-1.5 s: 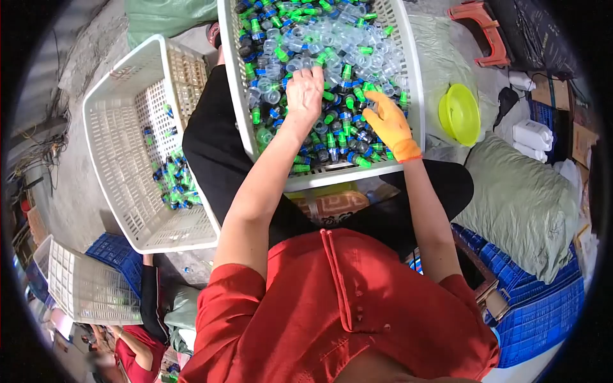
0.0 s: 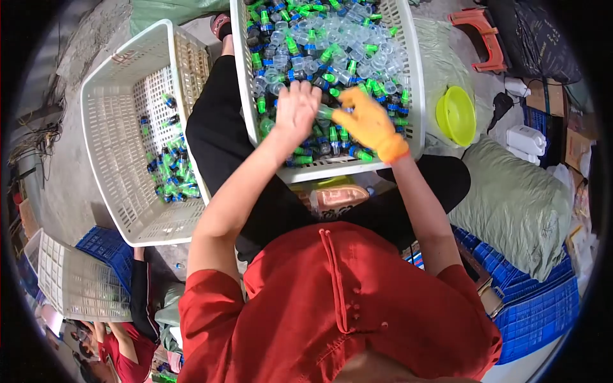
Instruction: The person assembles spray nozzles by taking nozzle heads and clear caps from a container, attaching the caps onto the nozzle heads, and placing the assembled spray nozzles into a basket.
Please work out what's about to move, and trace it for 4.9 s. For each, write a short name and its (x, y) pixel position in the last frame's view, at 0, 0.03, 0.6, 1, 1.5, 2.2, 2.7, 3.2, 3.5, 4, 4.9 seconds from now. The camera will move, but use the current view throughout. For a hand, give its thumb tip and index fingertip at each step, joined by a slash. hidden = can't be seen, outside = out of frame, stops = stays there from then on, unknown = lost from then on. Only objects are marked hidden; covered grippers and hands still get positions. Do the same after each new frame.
green and blue spray nozzles: (323, 112) (320, 109) (309, 97) (304, 143) (297, 203) (238, 256) hidden hidden hidden hidden hidden
clear plastic cap: hidden hidden (367, 86) (339, 147) hidden hidden hidden hidden hidden hidden hidden
left hand: (307, 107)/(311, 100) (302, 99)/(305, 93) (303, 104)/(304, 88) (325, 163)/(325, 142) (297, 213)/(288, 206) (246, 256)/(222, 248) (152, 229)/(157, 217) (144, 324)/(129, 311) (150, 330)/(135, 322) (161, 334)/(143, 325) (156, 330)/(149, 325)
right hand: (338, 112)/(346, 99) (340, 101)/(349, 87) (364, 89)/(368, 77) (349, 157)/(337, 139) (315, 206)/(306, 181) (245, 244)/(242, 234) (316, 162)/(309, 145) (439, 111)/(433, 111) (437, 113)/(432, 116) (436, 119)/(432, 118) (435, 121)/(434, 118)

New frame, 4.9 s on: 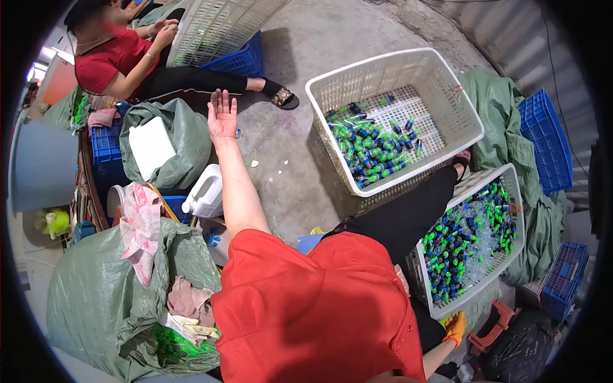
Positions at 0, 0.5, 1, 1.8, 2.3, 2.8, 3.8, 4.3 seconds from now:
green and blue spray nozzle: hidden hidden hidden hidden hidden (482, 264) (459, 271) (457, 234)
clear plastic cap: hidden hidden hidden hidden (478, 255) (485, 271) hidden hidden
left hand: (208, 103)/(214, 93) (403, 91)/(398, 113) (326, 83)/(367, 88) (471, 213)/(472, 211) (476, 225)/(482, 218) (474, 262)/(484, 260) (459, 264)/(465, 260) (460, 224)/(463, 225)
right hand: (464, 312)/(460, 312) (463, 315)/(458, 315) (461, 312)/(457, 312) (474, 261)/(482, 258) (474, 260)/(481, 257) (480, 278)/(489, 271) (457, 273)/(464, 271) (481, 244)/(487, 247)

